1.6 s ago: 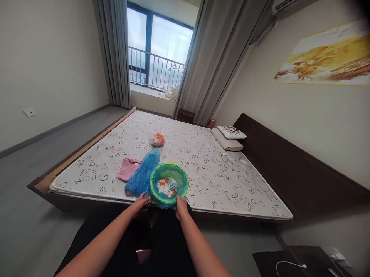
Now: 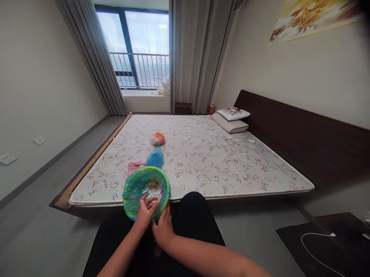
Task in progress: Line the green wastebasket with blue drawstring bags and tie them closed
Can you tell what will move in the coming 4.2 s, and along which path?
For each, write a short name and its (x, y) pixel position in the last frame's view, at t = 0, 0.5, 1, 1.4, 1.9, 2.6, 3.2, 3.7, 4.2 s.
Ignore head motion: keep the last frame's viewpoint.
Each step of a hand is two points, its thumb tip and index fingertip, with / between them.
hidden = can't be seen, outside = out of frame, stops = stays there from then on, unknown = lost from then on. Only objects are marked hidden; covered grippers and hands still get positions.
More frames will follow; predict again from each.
green wastebasket: (147, 194) (141, 201) (142, 202) (143, 203) (144, 203) (163, 197) (166, 194) (165, 196) (161, 206)
blue drawstring bag: (145, 195) (140, 201) (140, 203) (142, 203) (144, 203) (162, 199) (165, 196) (163, 197) (160, 208)
left hand: (157, 201)/(149, 194) (147, 204)/(144, 199) (145, 206)/(144, 201) (145, 207)/(146, 202) (147, 208)/(148, 204) (137, 197)/(138, 197) (146, 184)/(145, 184) (156, 168)/(156, 166) (165, 177)/(159, 181)
right hand: (152, 220)/(162, 204) (173, 198)/(170, 201) unknown

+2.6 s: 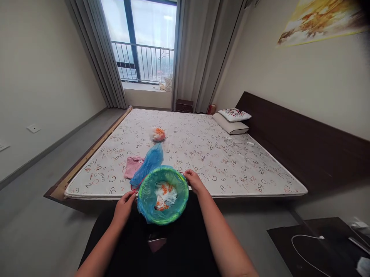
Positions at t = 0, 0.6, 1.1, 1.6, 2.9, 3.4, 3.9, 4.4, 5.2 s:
green wastebasket: (163, 194) (166, 191) (164, 193) (161, 202) (162, 196) (161, 195) (155, 202) (161, 200) (162, 197)
blue drawstring bag: (162, 195) (164, 193) (163, 194) (159, 204) (160, 195) (159, 194) (154, 199) (160, 197) (162, 195)
left hand: (137, 193)/(137, 193) (145, 180)/(144, 180) (156, 164)/(156, 163) (165, 174)/(159, 178) (160, 220)/(166, 216) (158, 221)/(166, 211) (160, 209)/(162, 210) (136, 186)/(135, 182) (144, 202)/(141, 204)
right hand: (183, 173)/(185, 174) (182, 174)/(180, 173) (181, 173)/(182, 175) (179, 177)/(179, 179) (179, 177)/(181, 181) (179, 179)/(181, 184) (173, 182)/(176, 187) (179, 179)/(182, 185) (182, 179)/(185, 185)

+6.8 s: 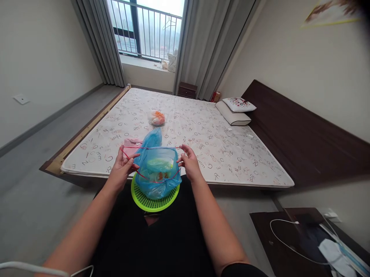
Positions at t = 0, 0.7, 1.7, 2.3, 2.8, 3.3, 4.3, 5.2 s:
blue drawstring bag: (158, 173) (159, 173) (157, 184) (167, 184) (166, 183) (165, 184) (160, 185) (154, 192)
left hand: (135, 158)/(122, 145) (120, 165)/(123, 163) unknown
right hand: (181, 153)/(182, 145) (202, 148)/(204, 147) (177, 153)/(177, 141) (168, 161)/(167, 151) (183, 147)/(185, 149) (175, 149)/(175, 152) (174, 157)/(172, 160) (155, 181)/(158, 178)

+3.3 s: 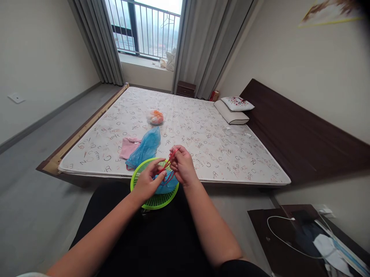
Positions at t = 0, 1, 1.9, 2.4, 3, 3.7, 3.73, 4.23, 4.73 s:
green wastebasket: (154, 187) (154, 187) (154, 187) (154, 187) (154, 187) (154, 187) (154, 187) (141, 190) (132, 192)
blue drawstring bag: (164, 182) (159, 184) (152, 191) (153, 185) (156, 183) (155, 176) (154, 177) (149, 170) (126, 134)
left hand: (166, 173)/(165, 160) (155, 164)/(158, 165) (155, 174)/(158, 178) (152, 169)/(156, 166) (153, 174)/(158, 168) (144, 169)/(146, 167) (144, 170)/(146, 167) (139, 182)/(132, 172) (142, 183)/(143, 175)
right hand: (173, 148)/(174, 151) (173, 156)/(171, 158) (154, 179)/(157, 177) (155, 172)/(157, 174) (161, 164)/(160, 166) (160, 176)/(164, 161) (158, 179)/(160, 165) (146, 147)/(147, 147) (85, 80)/(90, 79)

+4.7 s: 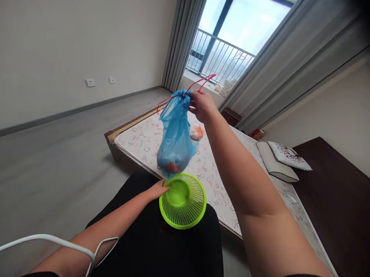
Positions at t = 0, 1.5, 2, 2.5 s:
green wastebasket: (182, 201) (174, 184) (183, 182) (194, 185)
blue drawstring bag: (175, 137) (153, 126) stops
pink cloth: hidden hidden (190, 120) (190, 189)
left hand: (171, 188)/(172, 180) (177, 188)/(176, 176) (178, 182)/(174, 175) (180, 184)/(175, 176)

